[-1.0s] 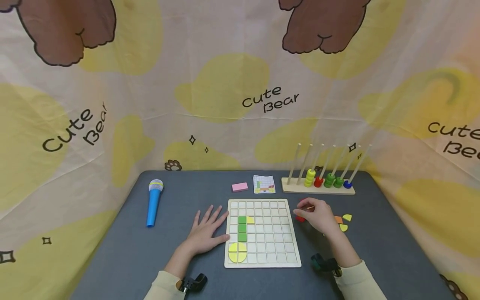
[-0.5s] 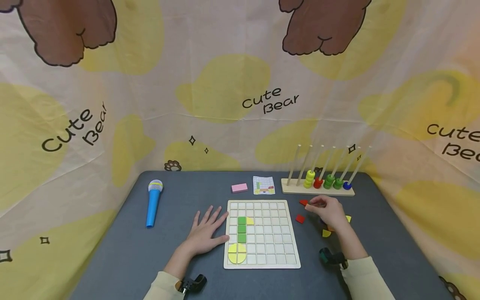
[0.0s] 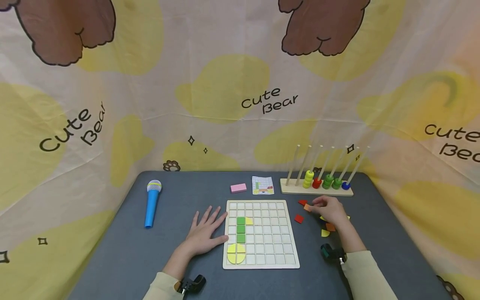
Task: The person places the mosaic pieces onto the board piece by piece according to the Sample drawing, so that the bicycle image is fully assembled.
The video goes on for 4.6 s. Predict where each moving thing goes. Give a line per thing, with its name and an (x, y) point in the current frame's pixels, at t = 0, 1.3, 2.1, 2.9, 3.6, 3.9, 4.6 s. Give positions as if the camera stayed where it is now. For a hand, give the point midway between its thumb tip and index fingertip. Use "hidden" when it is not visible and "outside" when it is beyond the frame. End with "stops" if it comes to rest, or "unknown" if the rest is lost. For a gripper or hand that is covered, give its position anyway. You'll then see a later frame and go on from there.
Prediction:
orange square mosaic piece: (307, 207) (303, 203) (285, 211) (271, 225) (255, 239) (252, 243) (250, 249)
right hand: (309, 206) (302, 204) (282, 211) (268, 226) (253, 240) (248, 243) (247, 248)

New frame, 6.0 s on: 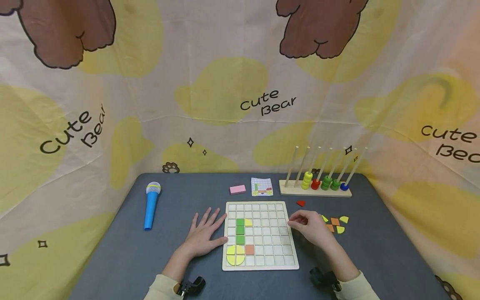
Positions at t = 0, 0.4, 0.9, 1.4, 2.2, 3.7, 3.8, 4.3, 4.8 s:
orange square mosaic piece: (335, 221) hidden hidden hidden (335, 221) (324, 212) (321, 212) (304, 214) (288, 221)
right hand: (287, 222) (300, 218) (316, 215) (329, 216) (333, 221) (321, 213) (318, 213) (302, 215) (285, 221)

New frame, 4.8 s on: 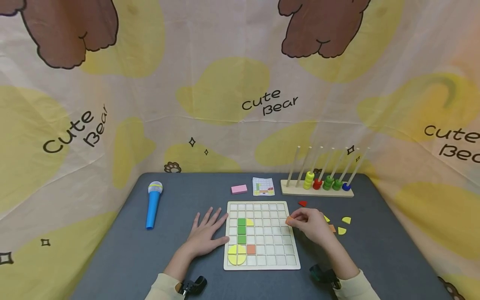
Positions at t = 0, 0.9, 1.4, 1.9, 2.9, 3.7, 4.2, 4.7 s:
orange square mosaic piece: (289, 221) (265, 236) (261, 243) (261, 249) stops
right hand: (287, 221) (262, 236) (258, 244) (258, 247) (271, 229) (308, 219) (322, 221) (328, 227)

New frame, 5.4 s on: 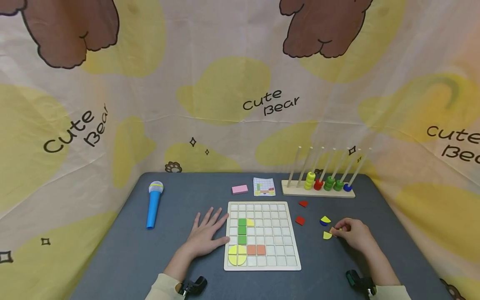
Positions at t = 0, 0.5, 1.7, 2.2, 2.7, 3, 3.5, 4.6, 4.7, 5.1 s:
orange square mosaic piece: (333, 231) (332, 229) (295, 227) (277, 236) (270, 245) (270, 249) stops
right hand: (332, 232) (331, 231) (291, 227) (273, 237) (267, 246) (267, 250) (270, 237) (296, 207) (298, 206) (301, 203)

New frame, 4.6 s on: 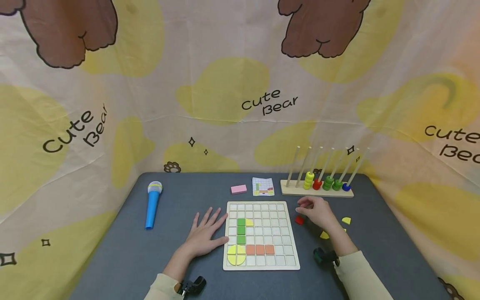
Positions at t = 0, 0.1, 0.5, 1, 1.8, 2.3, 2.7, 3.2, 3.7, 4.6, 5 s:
red quarter-circle mosaic piece: (303, 203) (303, 203) (302, 202) (302, 203) (303, 202) (295, 207) (286, 213) (280, 229) (278, 240) stops
right hand: (295, 207) (296, 205) (300, 202) (301, 204) (302, 205) (294, 207) (285, 213) (278, 228) (274, 238) (281, 228) (292, 218)

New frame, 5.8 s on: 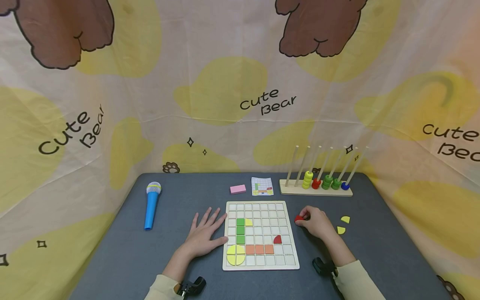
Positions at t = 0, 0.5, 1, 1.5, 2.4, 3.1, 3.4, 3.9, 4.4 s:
red square mosaic piece: (299, 218) (298, 213) (291, 217) (286, 230) (287, 239) stops
right hand: (296, 220) (295, 216) (288, 220) (283, 230) (282, 238) (292, 224) (299, 221) (317, 217) (322, 219)

